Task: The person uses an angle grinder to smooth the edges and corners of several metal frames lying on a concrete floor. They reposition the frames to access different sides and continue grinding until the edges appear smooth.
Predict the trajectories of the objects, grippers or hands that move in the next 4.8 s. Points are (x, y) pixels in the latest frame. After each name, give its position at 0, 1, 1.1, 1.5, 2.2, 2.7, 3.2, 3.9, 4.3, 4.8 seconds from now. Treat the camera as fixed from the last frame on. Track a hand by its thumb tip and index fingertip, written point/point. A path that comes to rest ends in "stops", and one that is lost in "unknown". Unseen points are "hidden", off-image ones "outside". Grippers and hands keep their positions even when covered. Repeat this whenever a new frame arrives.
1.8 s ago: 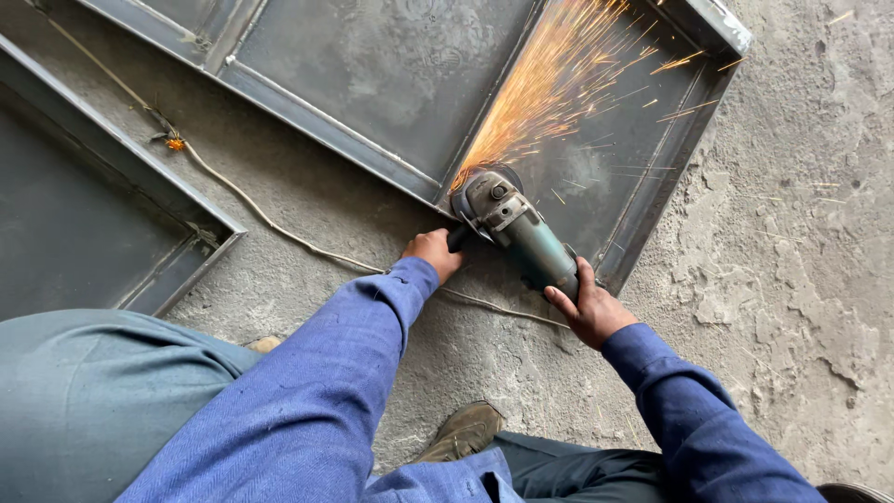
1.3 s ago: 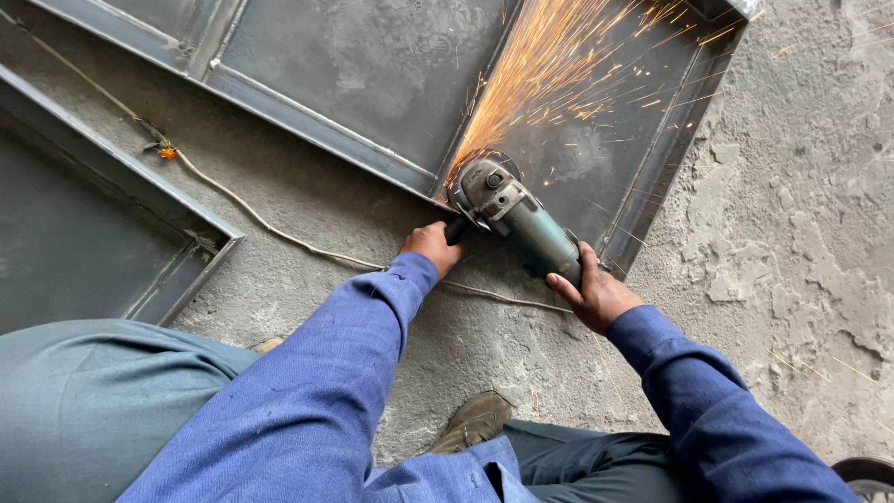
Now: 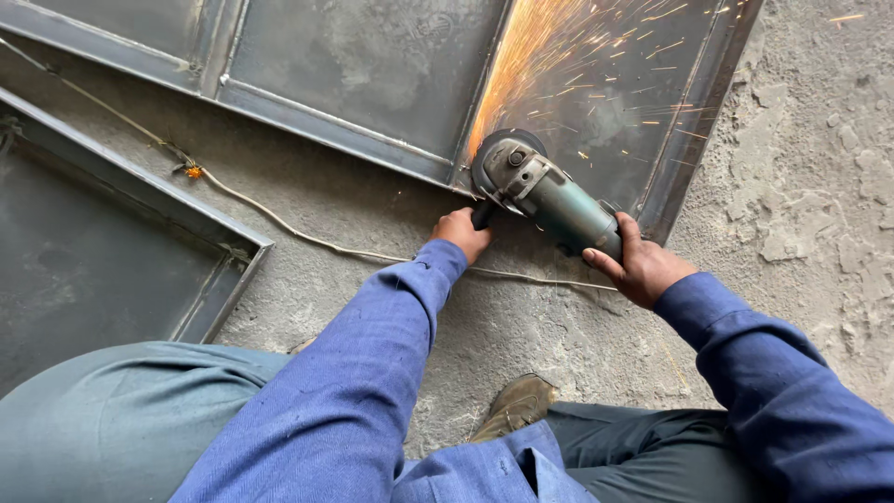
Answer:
green angle grinder: (550, 200) (551, 195) (544, 195) (556, 198) (556, 197) (620, 237) (591, 211) (576, 202) (572, 195) (571, 196)
left hand: (488, 229)/(476, 224) (488, 229)/(476, 223) (482, 229)/(469, 224) (494, 235)/(482, 225) (496, 230)/(483, 221) (540, 260)/(525, 258) (526, 242)/(508, 245) (522, 223)/(500, 233) (520, 215)/(497, 227) (520, 213)/(491, 211)
right hand: (589, 254)/(623, 211) (590, 249)/(623, 207) (583, 250)/(616, 206) (596, 258)/(629, 213) (598, 257)/(629, 214) (663, 319)/(682, 269) (645, 275)/(679, 231) (636, 259)/(669, 202) (629, 253)/(658, 201) (627, 254)/(660, 204)

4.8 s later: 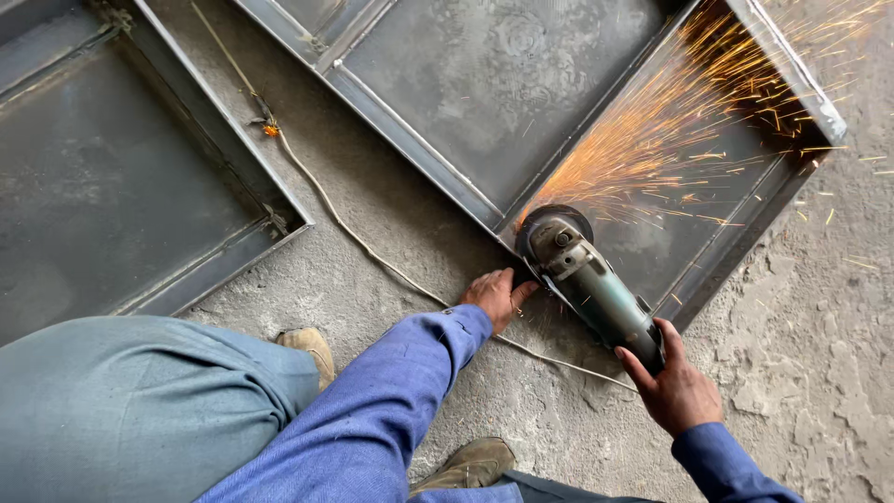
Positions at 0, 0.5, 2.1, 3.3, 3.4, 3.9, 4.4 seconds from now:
green angle grinder: (590, 284) (619, 298) (667, 417) outside outside outside outside
white power cord: (346, 228) (346, 228) (364, 251) (241, 352) (335, 234) outside (870, 57)
left hand: (538, 282)/(509, 268) (559, 293)/(534, 282) outside (369, 179)/(339, 211) outside outside outside
right hand: (624, 356)/(665, 322) (652, 376)/(687, 327) (670, 495)/(648, 502) outside outside outside outside

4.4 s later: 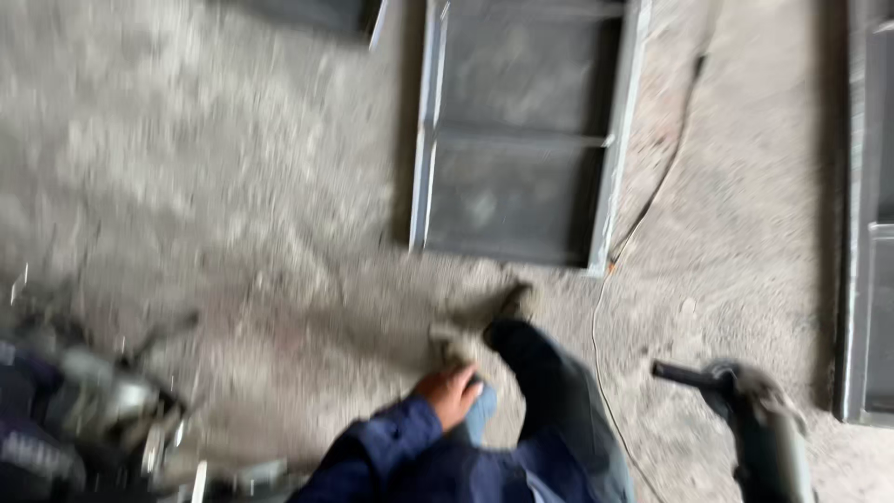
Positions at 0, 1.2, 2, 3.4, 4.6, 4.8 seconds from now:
green angle grinder: (763, 433) (492, 219) (481, 218) (476, 220) (468, 226) (469, 227)
left hand: (481, 395)/(477, 371) (469, 241)/(467, 252) (461, 239)/(462, 250) (457, 241)/(462, 251) (450, 244)/(454, 254) (451, 245)/(455, 254)
right hand: (692, 465)/(706, 472) (532, 232)/(537, 199) (509, 230)/(517, 197) (506, 234)/(511, 206) (494, 242)/(502, 213) (493, 244)/(501, 215)

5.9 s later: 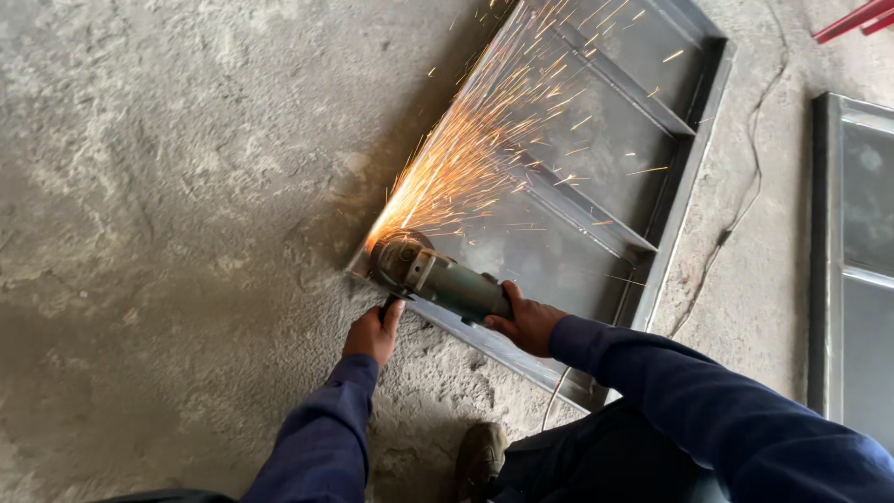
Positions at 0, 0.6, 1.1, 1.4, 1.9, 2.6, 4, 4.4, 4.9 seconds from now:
green angle grinder: (446, 284) (447, 280) (452, 278) (453, 279) (452, 275) (457, 276) stops
left hand: (401, 302)/(391, 323) (402, 301)/(394, 325) (409, 296)/(397, 321) (411, 298)/(401, 324) (408, 295)/(401, 324) (414, 295)/(406, 328) stops
right hand: (488, 320)/(504, 284) (490, 318)/(505, 285) (497, 314)/(513, 281) (501, 317)/(517, 282) (498, 316)/(516, 280) (508, 316)/(524, 283) (513, 313)/(528, 269) stops

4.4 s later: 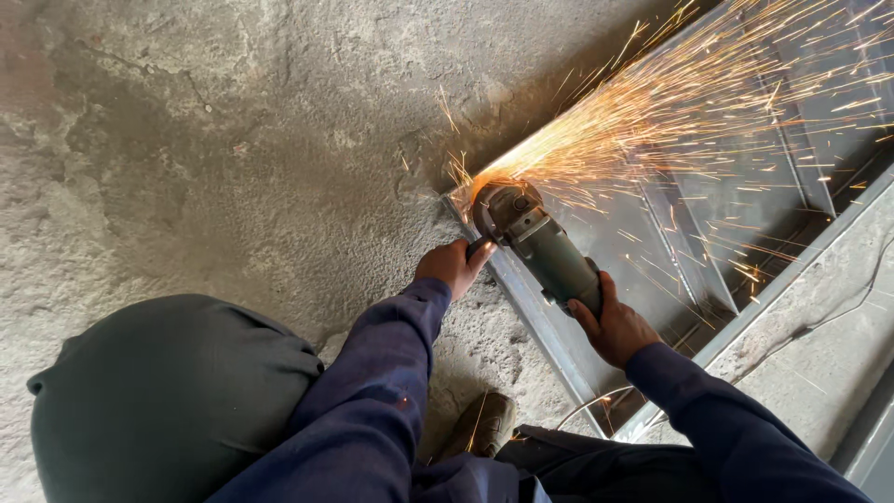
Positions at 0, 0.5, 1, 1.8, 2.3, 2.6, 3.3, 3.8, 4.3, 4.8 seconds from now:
green angle grinder: (542, 247) (542, 247) (542, 247) (541, 248) (536, 246) (528, 245) (536, 254) (531, 252) (531, 254) (521, 247)
left hand: (493, 248)/(466, 261) (494, 247)/(467, 265) (494, 246)/(467, 263) (492, 243)/(465, 262) (490, 244)/(464, 265) (477, 242)/(451, 264) (484, 255)/(460, 277) (484, 253)/(458, 273) (484, 250)/(456, 271) (469, 244)/(446, 266)
right hand: (574, 304)/(606, 271) (573, 304)/(606, 272) (574, 302)/(604, 271) (571, 302)/(603, 270) (570, 303)/(600, 272) (560, 301)/(587, 271) (564, 315)/(597, 284) (564, 311)/(593, 282) (561, 310)/(590, 281) (549, 301)/(579, 273)

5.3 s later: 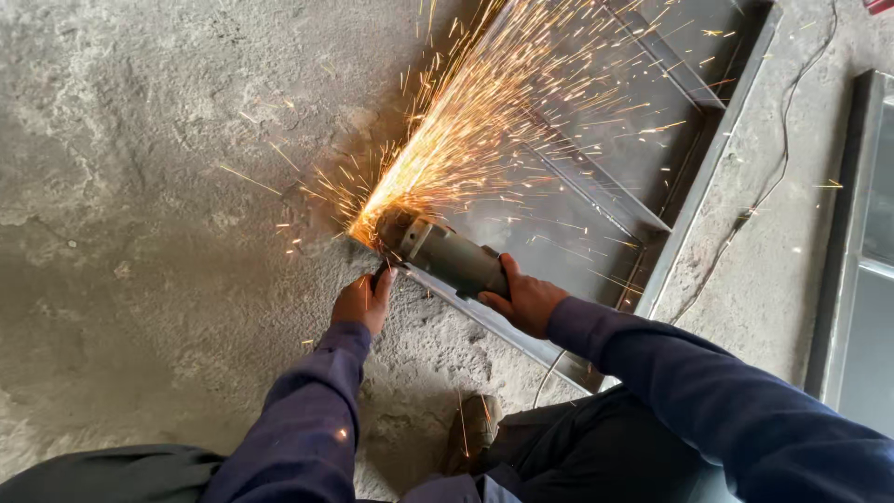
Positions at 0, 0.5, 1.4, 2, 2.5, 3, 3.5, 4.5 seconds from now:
green angle grinder: (443, 253) (445, 249) (448, 252) (453, 250) (455, 253) (462, 256) (452, 246) (455, 246)
left hand: (393, 270)/(381, 292) (397, 269)/(384, 289) (400, 269)/(387, 294) (403, 267)/(391, 294) (409, 271)/(396, 297) (417, 275)/(404, 300) (405, 262)/(394, 288) (409, 265)/(398, 292)
right hand: (485, 295)/(506, 254) (488, 295)/(511, 255) (489, 296)/(512, 254) (495, 293)/(516, 254) (499, 298)/(519, 256) (510, 300)/(529, 262) (499, 286)/(518, 248) (498, 291)/(522, 251)

